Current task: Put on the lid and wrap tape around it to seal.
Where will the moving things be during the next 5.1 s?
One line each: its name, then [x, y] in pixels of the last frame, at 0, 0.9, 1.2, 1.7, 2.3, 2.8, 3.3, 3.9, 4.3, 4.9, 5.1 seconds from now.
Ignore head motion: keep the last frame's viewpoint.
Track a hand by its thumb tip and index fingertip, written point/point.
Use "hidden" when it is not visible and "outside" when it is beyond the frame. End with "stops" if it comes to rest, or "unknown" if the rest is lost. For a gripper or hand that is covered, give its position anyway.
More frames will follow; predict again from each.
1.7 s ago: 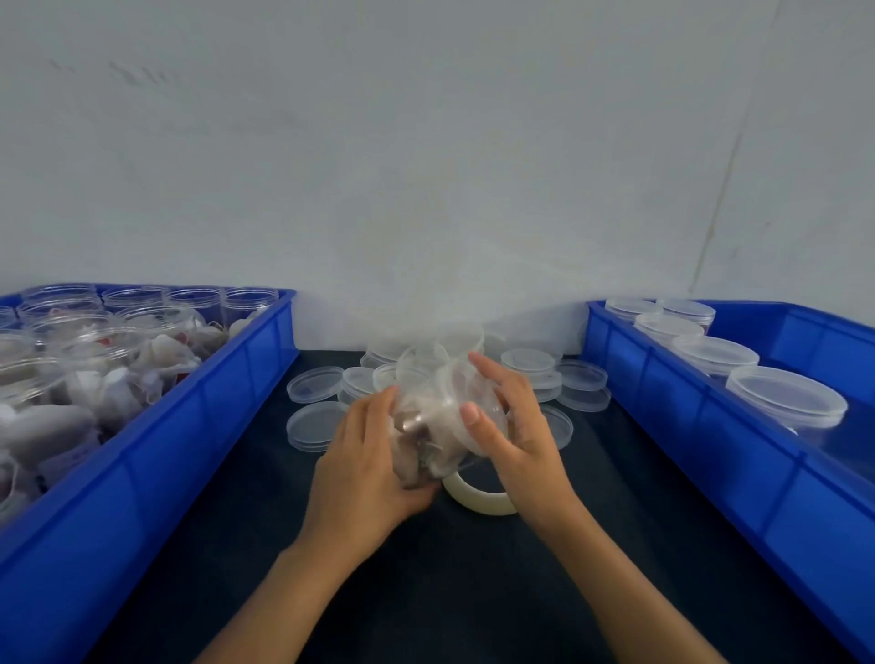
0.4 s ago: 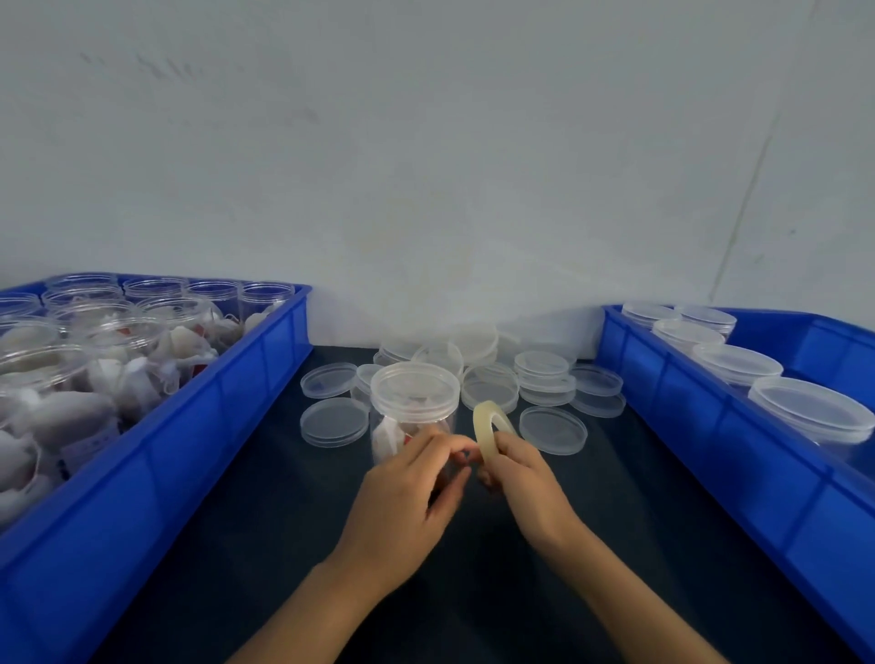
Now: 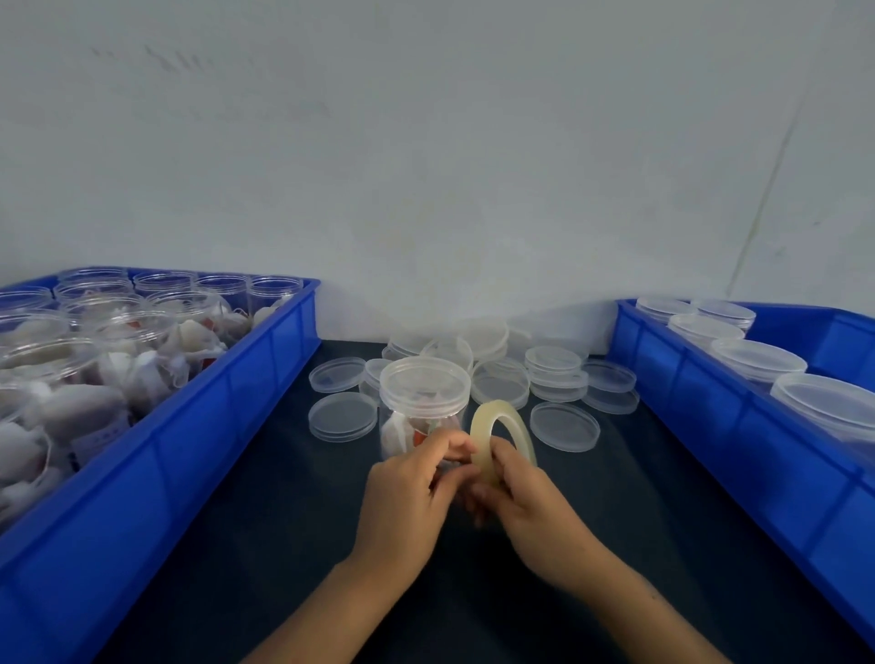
clear lidded plastic jar of sachets: [424, 415] [424, 415] [424, 415] [424, 415] [424, 415] [424, 415] [424, 415] [424, 415] [424, 415] [418, 429] [415, 432]
left hand: [473, 466]/[476, 449] [466, 461]/[469, 461] [471, 466]/[475, 460] [460, 460]/[462, 469] [480, 461]/[480, 434] [447, 432]/[456, 421] [451, 439]/[447, 432] [420, 428]/[410, 430] [416, 425]/[405, 426] [456, 424]/[406, 376] [453, 420]/[406, 375]
right hand: [471, 483]/[464, 478] [472, 492]/[468, 490] [470, 491]/[468, 493] [467, 493]/[463, 490] [479, 460]/[475, 480] [492, 452]/[524, 495] [513, 434]/[490, 436] [476, 405]/[477, 412] [473, 401]/[470, 404] [465, 399]/[462, 404] [465, 411]/[454, 409]

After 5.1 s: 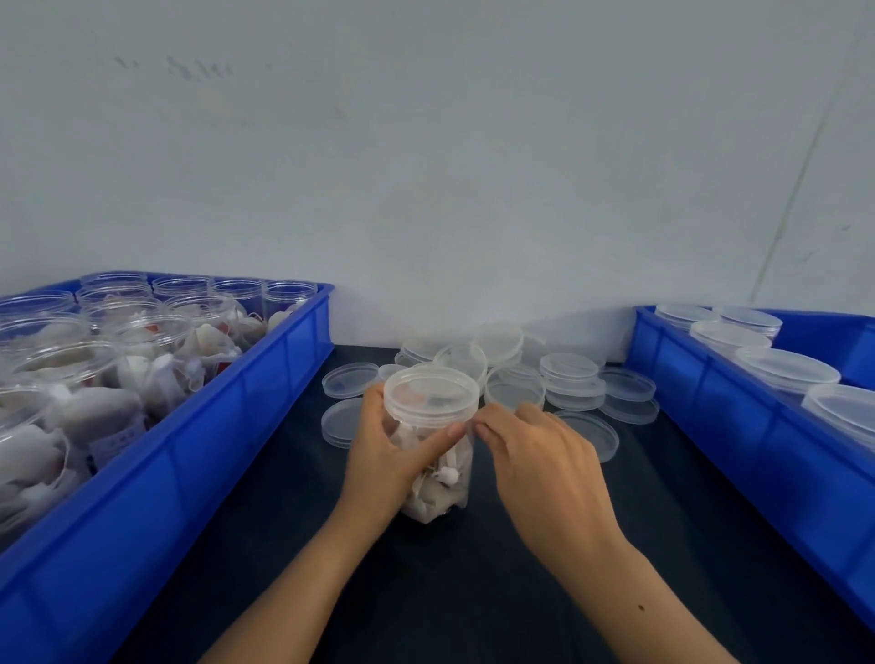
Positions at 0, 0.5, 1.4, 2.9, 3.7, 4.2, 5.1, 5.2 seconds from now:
clear lidded plastic jar of sachets: [432, 442] [426, 461] [450, 488] [471, 458] [480, 455] [473, 452] [473, 460] [474, 460]
roll of yellowish clear tape: hidden [516, 444] [524, 432] [554, 479] [537, 470] [542, 471] [543, 457] [544, 457]
left hand: [469, 429]/[421, 382] [463, 426]/[423, 379] [483, 437]/[446, 401] [485, 498]/[444, 410] [477, 470]/[452, 421] [498, 511]/[434, 419] [487, 531]/[450, 440] [479, 521]/[451, 439]
right hand: [481, 420]/[470, 417] [493, 445]/[481, 431] [522, 427]/[519, 438] [547, 434]/[575, 487] [535, 441]/[563, 480] [536, 433]/[561, 477] [541, 444]/[560, 495] [541, 443]/[560, 496]

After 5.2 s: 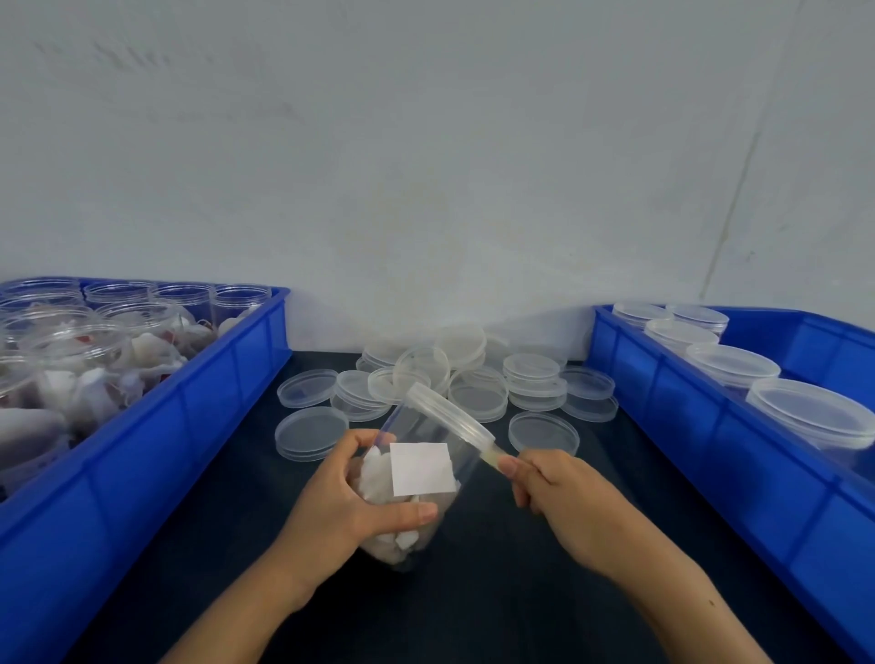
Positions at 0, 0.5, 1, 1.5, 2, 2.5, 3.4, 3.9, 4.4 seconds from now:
clear lidded plastic jar of sachets: [421, 475] [421, 482] [425, 472] [402, 468] [401, 480] [405, 494] [377, 484] [392, 496] [398, 491]
roll of yellowish clear tape: [502, 463] [502, 469] [493, 483] [464, 500] [497, 472] [489, 484] [475, 508] [494, 460] [471, 494]
left hand: [434, 535]/[408, 448] [432, 545]/[415, 452] [428, 471]/[404, 377] [467, 498]/[386, 370] [459, 500]/[398, 408] [456, 501]/[409, 410] [436, 466]/[386, 395] [432, 488]/[414, 412] [411, 459]/[407, 399]
right hand: [499, 449]/[518, 502] [493, 455]/[497, 461] [479, 451]/[468, 409] [447, 466]/[451, 414] [456, 467]/[448, 414] [472, 459]/[456, 407] [455, 463]/[454, 419] [475, 458]/[467, 411] [459, 462]/[459, 404]

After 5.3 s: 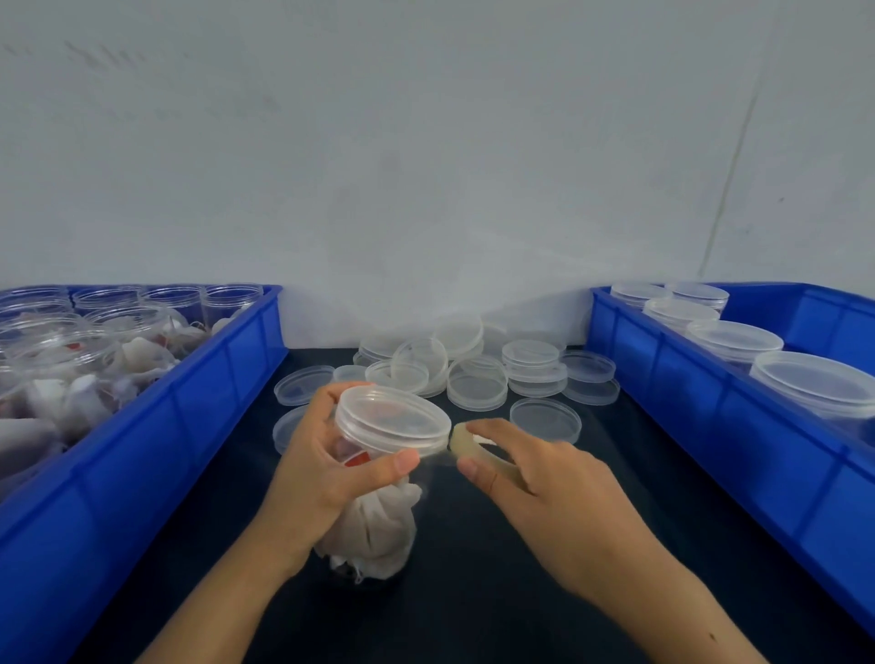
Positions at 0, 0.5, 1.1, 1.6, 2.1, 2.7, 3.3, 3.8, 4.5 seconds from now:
clear lidded plastic jar of sachets: [380, 482] [386, 493] [396, 490] [398, 473] [397, 480] [409, 477] [399, 471] [401, 471] [388, 462]
roll of yellowish clear tape: [488, 455] [475, 447] hidden hidden [483, 454] hidden hidden [490, 490] [469, 459]
left hand: [413, 477]/[387, 391] [411, 491]/[396, 395] [401, 431]/[403, 397] [466, 488]/[395, 386] [454, 492]/[391, 395] [481, 510]/[413, 394] [476, 497]/[399, 396] [475, 513]/[401, 400] [461, 499]/[379, 393]
right hand: [461, 448]/[455, 420] [464, 446]/[442, 389] [463, 444]/[447, 424] [455, 457]/[448, 465] [468, 445]/[454, 420] [476, 447]/[460, 457] [460, 462]/[446, 468] [432, 497]/[435, 467] [451, 464]/[468, 506]

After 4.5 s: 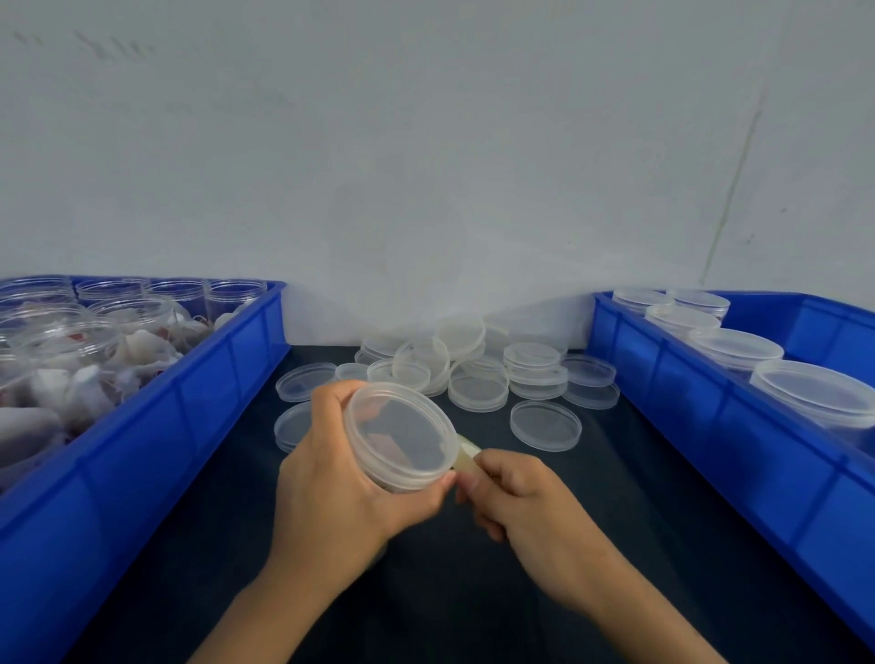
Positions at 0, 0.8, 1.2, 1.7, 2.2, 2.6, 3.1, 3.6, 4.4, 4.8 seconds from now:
clear lidded plastic jar of sachets: [392, 459] [411, 442] [431, 441] [389, 455] [397, 452] [392, 453] [401, 448] [422, 432] [420, 428] [412, 424]
roll of yellowish clear tape: [472, 459] [499, 439] [507, 435] [475, 450] [478, 462] [474, 464] [476, 461] [494, 436] [479, 422] [487, 438]
left hand: [465, 498]/[385, 391] [474, 470]/[396, 372] [472, 468]/[414, 371] [456, 481]/[398, 368] [473, 502]/[408, 376] [460, 493]/[408, 384] [479, 485]/[403, 376] [481, 473]/[404, 366] [508, 480]/[403, 356] [500, 486]/[405, 348]
right hand: [454, 463]/[470, 505] [478, 447]/[504, 491] [490, 444]/[520, 482] [458, 451]/[477, 490] [460, 467]/[481, 504] [454, 466]/[478, 505] [465, 461]/[486, 501] [477, 440]/[497, 475] [475, 426]/[476, 470] [473, 440]/[478, 487]

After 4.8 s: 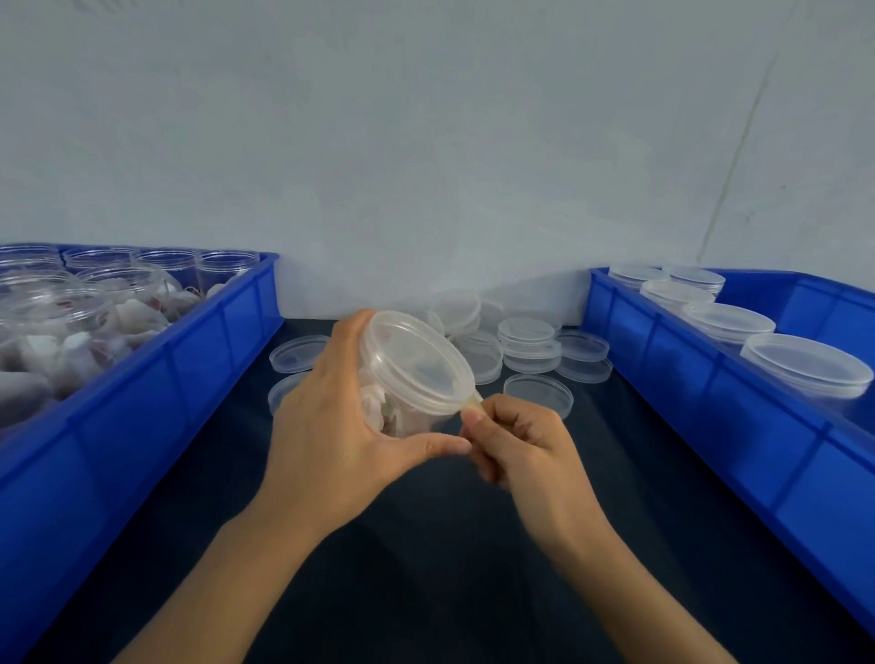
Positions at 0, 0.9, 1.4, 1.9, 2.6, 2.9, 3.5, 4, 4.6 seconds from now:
clear lidded plastic jar of sachets: [403, 386] [422, 383] [400, 418] [404, 401] [421, 411] [417, 439] [425, 446] [445, 441] [454, 413]
roll of yellowish clear tape: [479, 404] [502, 395] [488, 393] [490, 398] [522, 455] [527, 442] [492, 416] [514, 409] [513, 399]
left hand: [489, 445]/[398, 313] [479, 435]/[403, 316] [465, 454]/[410, 335] [474, 456]/[405, 332] [488, 473]/[425, 338] [464, 464]/[408, 339] [509, 429]/[419, 348] [519, 417]/[448, 361] [521, 424]/[444, 358]
right hand: [464, 405]/[469, 451] [483, 397]/[499, 437] [471, 401]/[481, 430] [470, 400]/[494, 442] [493, 419]/[491, 443] [485, 402]/[486, 439] [483, 413]/[489, 457] [501, 406]/[511, 444] [502, 399]/[521, 437]

